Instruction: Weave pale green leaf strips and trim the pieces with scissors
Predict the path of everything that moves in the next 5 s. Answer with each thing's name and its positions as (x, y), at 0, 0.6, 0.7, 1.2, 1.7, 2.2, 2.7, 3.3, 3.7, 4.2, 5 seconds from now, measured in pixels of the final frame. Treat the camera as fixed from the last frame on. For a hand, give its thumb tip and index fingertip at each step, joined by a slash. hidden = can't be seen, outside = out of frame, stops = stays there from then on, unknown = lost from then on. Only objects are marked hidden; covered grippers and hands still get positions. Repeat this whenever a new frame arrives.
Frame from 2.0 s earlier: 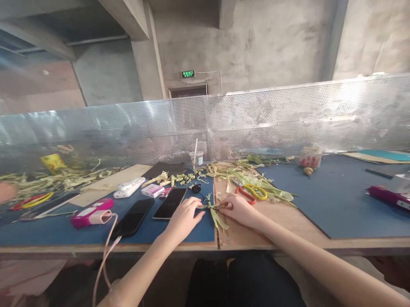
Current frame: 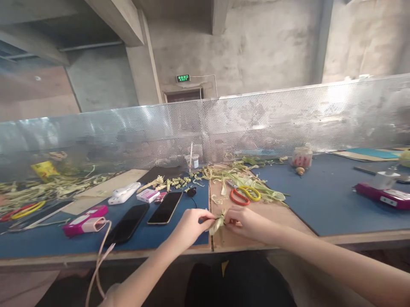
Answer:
pale green woven leaf bundle: (219, 223) (218, 203) (221, 196) (230, 211) (231, 219) (232, 225) (231, 225) (232, 225) (231, 227) (228, 233) (228, 232)
left hand: (214, 221)/(218, 222) (218, 193)/(220, 190) (219, 187)/(219, 185) (222, 203)/(224, 201) (229, 208)/(227, 201) (233, 216)/(227, 202) (231, 215)/(225, 207) (231, 214)/(229, 207) (233, 215)/(232, 210) (236, 218)/(233, 210) (232, 216)/(230, 209)
right hand: (232, 226)/(228, 231) (231, 196)/(224, 194) (231, 190)/(224, 188) (234, 205)/(230, 200) (238, 213)/(234, 205) (238, 216)/(235, 208) (237, 215)/(236, 206) (237, 217)/(233, 203) (237, 221)/(231, 205) (237, 223)/(228, 207) (233, 225)/(231, 223)

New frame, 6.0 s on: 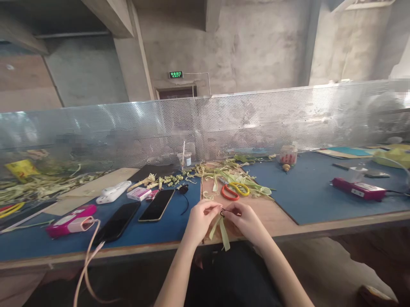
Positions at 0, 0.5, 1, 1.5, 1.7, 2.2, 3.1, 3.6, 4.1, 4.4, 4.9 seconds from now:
left hand: (219, 207)/(223, 208) (220, 211)/(224, 209) (220, 211)/(224, 212) (220, 211)/(225, 212) (220, 211)/(225, 212) (223, 212)/(224, 215) stops
right hand: (225, 212)/(226, 216) (226, 211)/(226, 215) (226, 210)/(225, 214) (227, 212)/(225, 215) (226, 212)/(225, 216) (227, 212)/(225, 216) (233, 215)/(224, 212) stops

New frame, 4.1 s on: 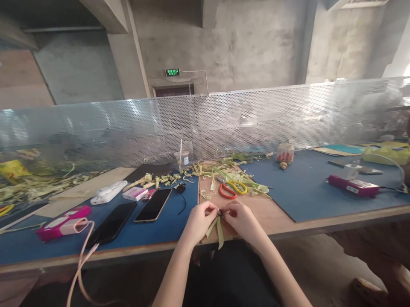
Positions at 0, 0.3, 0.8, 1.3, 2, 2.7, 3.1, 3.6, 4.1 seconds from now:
right hand: (227, 214)/(220, 213) (226, 213)/(222, 214) (227, 215)/(225, 216) (227, 216)/(225, 215) (225, 212)/(223, 216) (234, 212)/(230, 218) (238, 213)/(233, 219) (242, 217)/(235, 224) (231, 217)/(231, 216)

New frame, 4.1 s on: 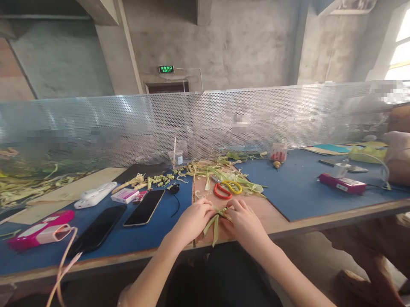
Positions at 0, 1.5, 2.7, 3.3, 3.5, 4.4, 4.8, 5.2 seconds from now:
pale green woven leaf bundle: (217, 218) (223, 197) (204, 206) (206, 217) (208, 217) (213, 222) stops
left hand: (214, 212)/(218, 216) (211, 190)/(204, 197) (202, 203)/(202, 208) (206, 206)/(206, 211) (207, 208)/(208, 212) (206, 222)/(208, 225) (206, 219)/(209, 219) (212, 221)/(214, 212)
right hand: (226, 219)/(226, 217) (223, 192)/(225, 206) (233, 202)/(228, 199) (215, 208)/(205, 211) (216, 212)/(205, 208) (225, 217)/(221, 215) (220, 224)/(222, 226) (219, 218)/(218, 218)

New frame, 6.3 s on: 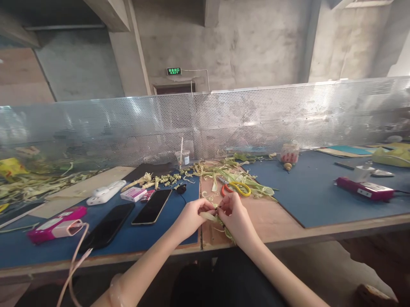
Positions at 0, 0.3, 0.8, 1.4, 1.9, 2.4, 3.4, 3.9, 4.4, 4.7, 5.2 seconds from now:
pale green woven leaf bundle: (216, 218) (217, 216) (216, 216) (215, 222) (215, 223) (213, 222) (215, 230) stops
left hand: (215, 212)/(215, 212) (213, 215)/(214, 209) (212, 211)/(215, 208) (214, 209)/(216, 210) (214, 209)/(217, 210) (214, 208)/(216, 209) (219, 216)/(218, 220) (218, 214)/(219, 217) stops
right hand: (221, 211)/(224, 205) (220, 208)/(222, 196) (220, 210)/(222, 192) (219, 212)/(220, 193) (220, 212)/(220, 196) (220, 214)/(219, 194) (221, 221)/(212, 199) (217, 221)/(212, 210) (219, 220)/(219, 215) (216, 221)/(220, 216) (217, 220)/(219, 219)

